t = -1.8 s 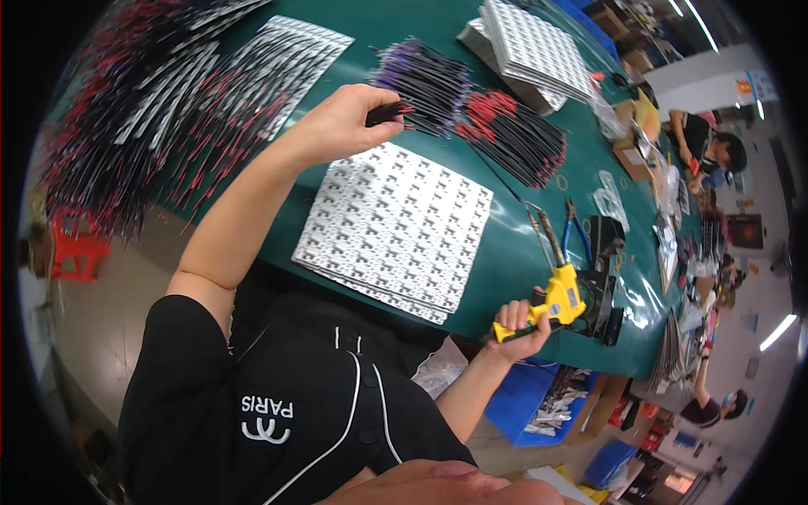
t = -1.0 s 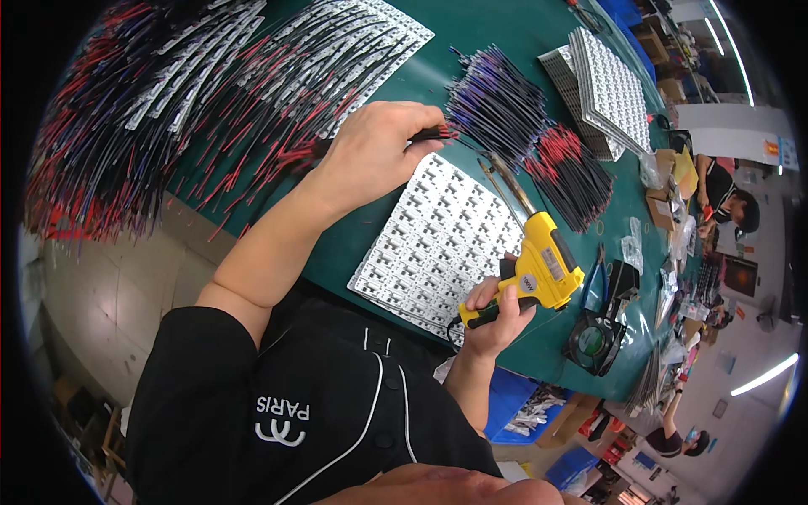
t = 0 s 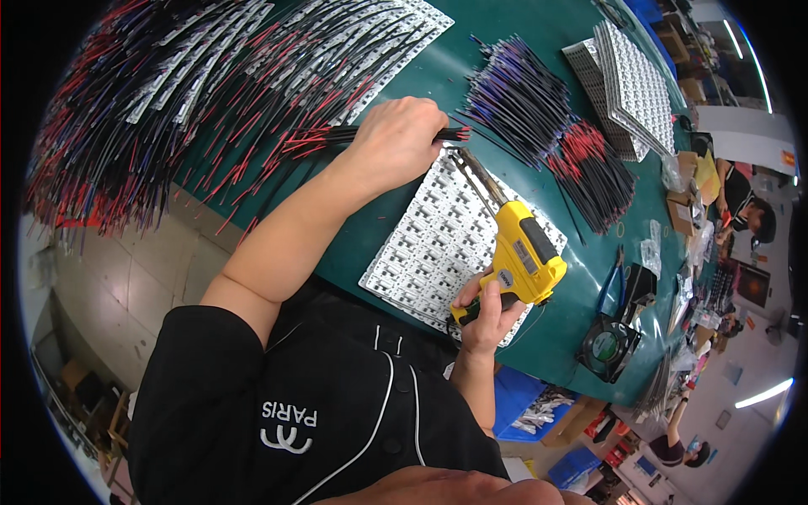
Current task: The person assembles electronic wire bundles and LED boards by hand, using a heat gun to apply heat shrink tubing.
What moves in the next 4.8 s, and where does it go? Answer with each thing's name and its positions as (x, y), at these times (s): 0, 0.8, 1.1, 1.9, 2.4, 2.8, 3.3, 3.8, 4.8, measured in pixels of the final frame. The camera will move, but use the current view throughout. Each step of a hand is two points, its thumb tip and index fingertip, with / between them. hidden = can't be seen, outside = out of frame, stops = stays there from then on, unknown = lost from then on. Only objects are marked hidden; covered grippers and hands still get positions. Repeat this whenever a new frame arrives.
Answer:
yellow soldering gun: (523, 252) (524, 264) (520, 260) (554, 283) (558, 296) (554, 292) (561, 300) stops
bunch of black wires with red tips: (379, 135) (376, 125) (377, 125) (386, 127) (396, 118) (354, 206) (358, 192) (382, 198) (406, 152)
white LED circuit board panel: (454, 240) (454, 240) (454, 240) (454, 240) (454, 240) (456, 241) (459, 246) (477, 248) (480, 255)
left hand: (436, 143)/(434, 131) (436, 139)/(438, 124) (435, 139)/(441, 124) (440, 145)/(450, 131) (427, 109)/(452, 98) (403, 211)/(394, 184) (405, 214)/(398, 203) (425, 214)/(420, 204) (469, 171)/(463, 165)
right hand: (493, 282)/(494, 264) (486, 291)/(493, 270) (489, 286)/(489, 267) (526, 307)/(519, 274) (528, 317)/(523, 282) (529, 310)/(523, 276) (533, 314)/(533, 281) (529, 313)/(531, 280) (526, 320)/(528, 287)

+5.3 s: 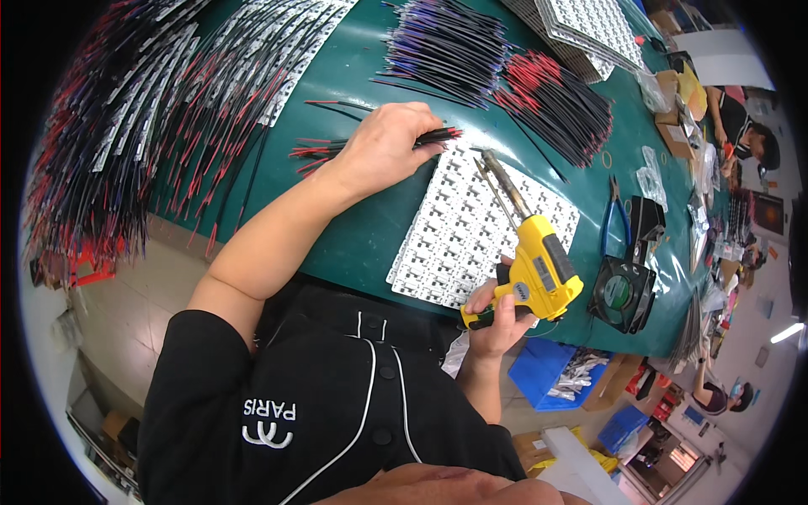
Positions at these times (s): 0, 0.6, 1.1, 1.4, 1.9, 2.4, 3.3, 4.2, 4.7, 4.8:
yellow soldering gun: (542, 268) (527, 262) (528, 268) (524, 269) (540, 275) (525, 274) (533, 277) (525, 296) (517, 286) (516, 284)
bunch of black wires with red tips: (376, 144) (377, 146) (378, 149) (377, 150) (378, 150) (379, 137) (388, 130) (372, 160) stops
left hand: (438, 145)/(440, 130) (437, 150)/(439, 134) (435, 154)/(439, 139) (434, 155)/(437, 143) (435, 156)/(442, 142) (434, 155)/(443, 141) (432, 144)/(446, 143) (429, 169)/(431, 159) stops
right hand: (510, 292)/(518, 264) (494, 287)/(496, 270) (494, 297)/(497, 275) (493, 296)/(492, 278) (505, 300)/(510, 269) (495, 301)/(493, 284) (498, 304)/(509, 274) (493, 320)/(495, 294) (484, 312)/(486, 294) (482, 310)/(485, 294)

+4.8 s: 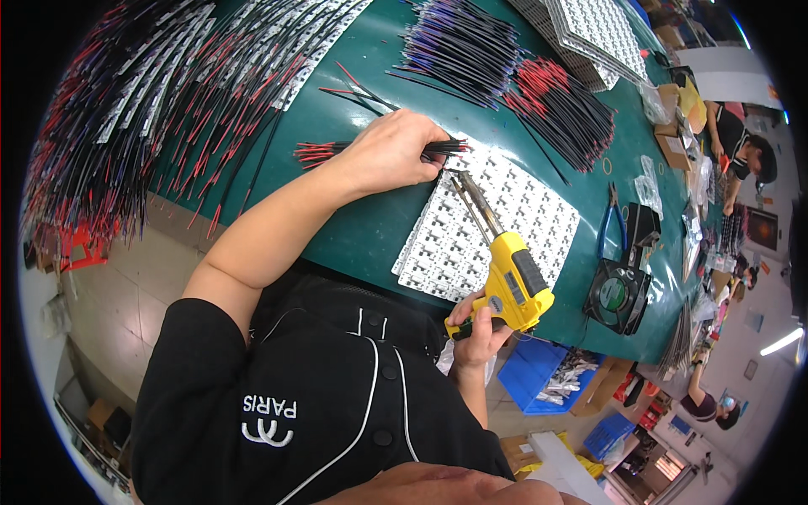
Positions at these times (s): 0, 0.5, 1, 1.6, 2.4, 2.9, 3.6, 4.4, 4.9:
yellow soldering gun: (516, 280) (523, 290) (516, 287) (522, 293) (520, 305) (515, 301) (508, 295) (507, 300) (517, 303)
bunch of black wires with red tips: (383, 150) (383, 149) (385, 145) (386, 145) (378, 172) (377, 170) (378, 168) (379, 163) (379, 160)
left hand: (436, 163)/(439, 154) (437, 163)/(439, 152) (432, 165)/(436, 158) (433, 169)/(441, 157) (437, 177)/(443, 163) (424, 183)/(425, 171) stops
right hand: (483, 305)/(485, 289) (490, 312)/(493, 291) (481, 311)/(485, 293) (490, 314)/(496, 287) (485, 330)/(495, 295) (484, 324)/(486, 298) (476, 319)/(482, 295) (476, 326)/(477, 307) (484, 326)/(491, 298)

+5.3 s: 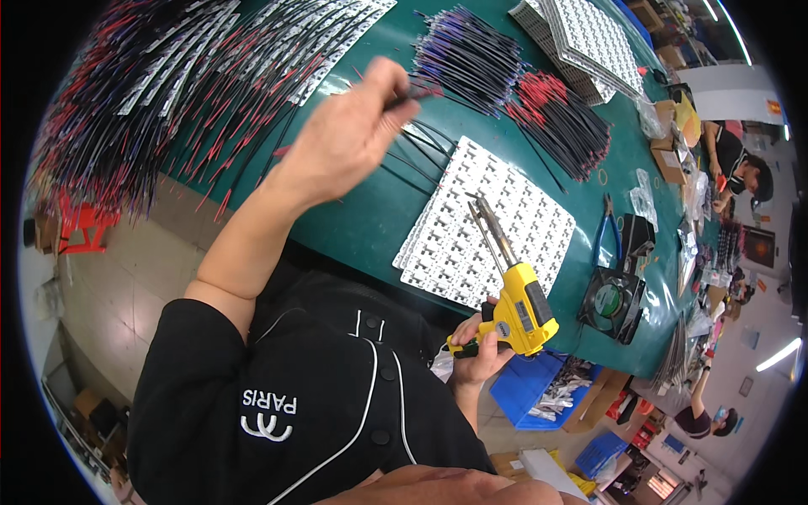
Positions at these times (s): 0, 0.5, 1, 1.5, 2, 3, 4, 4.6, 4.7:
yellow soldering gun: (523, 308) (513, 316) (503, 313) (498, 310) (505, 316) (513, 318) hidden (497, 328) (496, 326)
bunch of black wires with red tips: (359, 120) (374, 186) (374, 180) (373, 180) (373, 176) (371, 172) (364, 204) stops
left hand: (401, 112)/(405, 100) (429, 201)/(424, 192) (422, 198)/(417, 188) (422, 197)/(416, 188) (421, 196)/(417, 186) (416, 184)/(420, 173) (422, 220)/(419, 207) (417, 211)/(404, 205) (416, 212)/(402, 205)
right hand: (486, 332)/(494, 303) (481, 338)/(484, 307) (473, 335)/(472, 317) (461, 334)/(472, 308) (473, 339)/(474, 318) (482, 339)/(487, 307) unknown

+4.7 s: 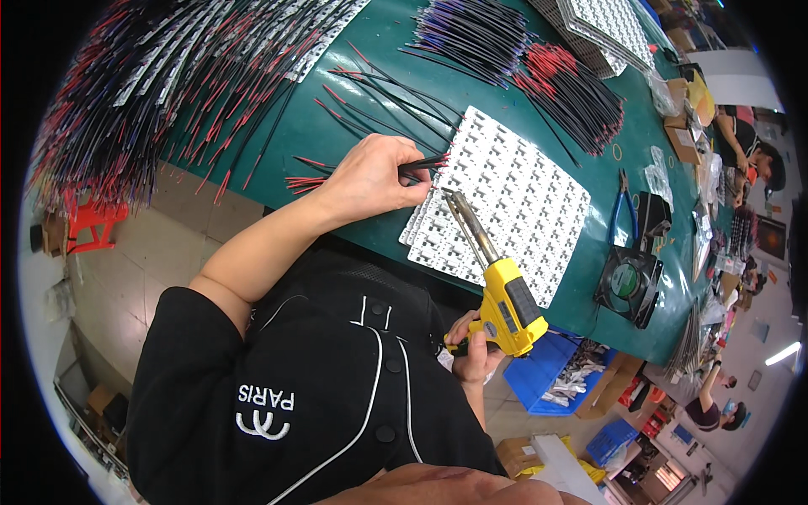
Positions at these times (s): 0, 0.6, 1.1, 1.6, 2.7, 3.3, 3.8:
yellow soldering gun: (510, 307) (510, 307) (508, 307) (503, 307) (518, 324) (504, 322) (502, 317)
bunch of black wires with red tips: (369, 173) (368, 172) (369, 170) (373, 163) (364, 189) stops
left hand: (423, 186)/(409, 179) (422, 186)/(410, 178) (422, 184)/(414, 176) (422, 183)/(419, 172) (422, 201)/(421, 190) (418, 204)/(415, 191) (419, 198)/(413, 186)
right hand: (476, 332)/(476, 311) (476, 329)/(483, 296) (476, 332)/(474, 313) (470, 333)/(470, 317) (485, 347)/(486, 310) (470, 345)/(472, 323) (469, 341)/(466, 325)

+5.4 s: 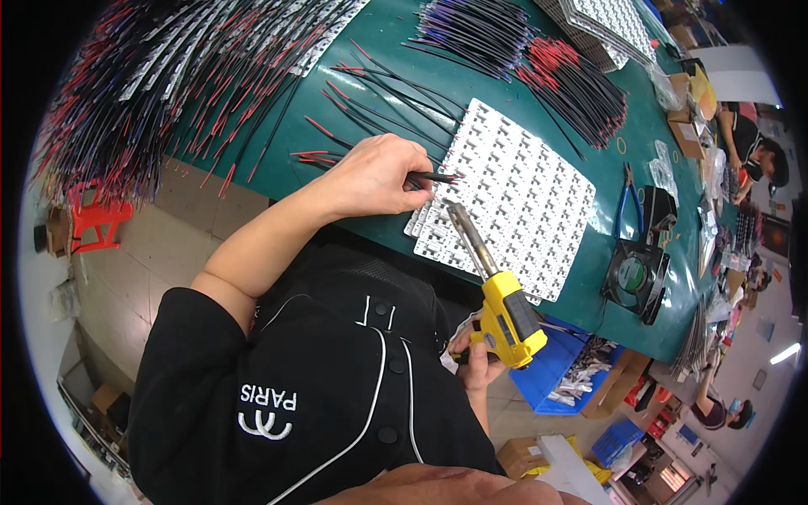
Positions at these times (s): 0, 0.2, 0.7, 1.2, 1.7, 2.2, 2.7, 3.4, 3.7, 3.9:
yellow soldering gun: (510, 318) (524, 319) (524, 327) (507, 330) (507, 330) (503, 327) (509, 328) (500, 329) (501, 328) (519, 332)
bunch of black wires with red tips: (376, 168) (374, 168) (361, 195) (366, 195) (363, 197) (367, 191) (367, 190) stops
left hand: (424, 193)/(417, 183) (419, 190)/(416, 177) (419, 203)/(425, 187) (418, 211)/(416, 201) (416, 213)/(404, 202) (421, 210)/(404, 203) (421, 209)/(404, 202) (416, 209)/(406, 202) (418, 209)/(408, 200) (416, 207)/(412, 196)
right hand: (473, 341)/(476, 318) (488, 340)/(491, 309) (489, 351)/(491, 316) (467, 354)/(481, 320) (472, 352)/(473, 333) (469, 350)/(469, 332) (468, 353)/(483, 317) (469, 354)/(469, 335) (470, 354)/(469, 335) (484, 356)/(485, 331)

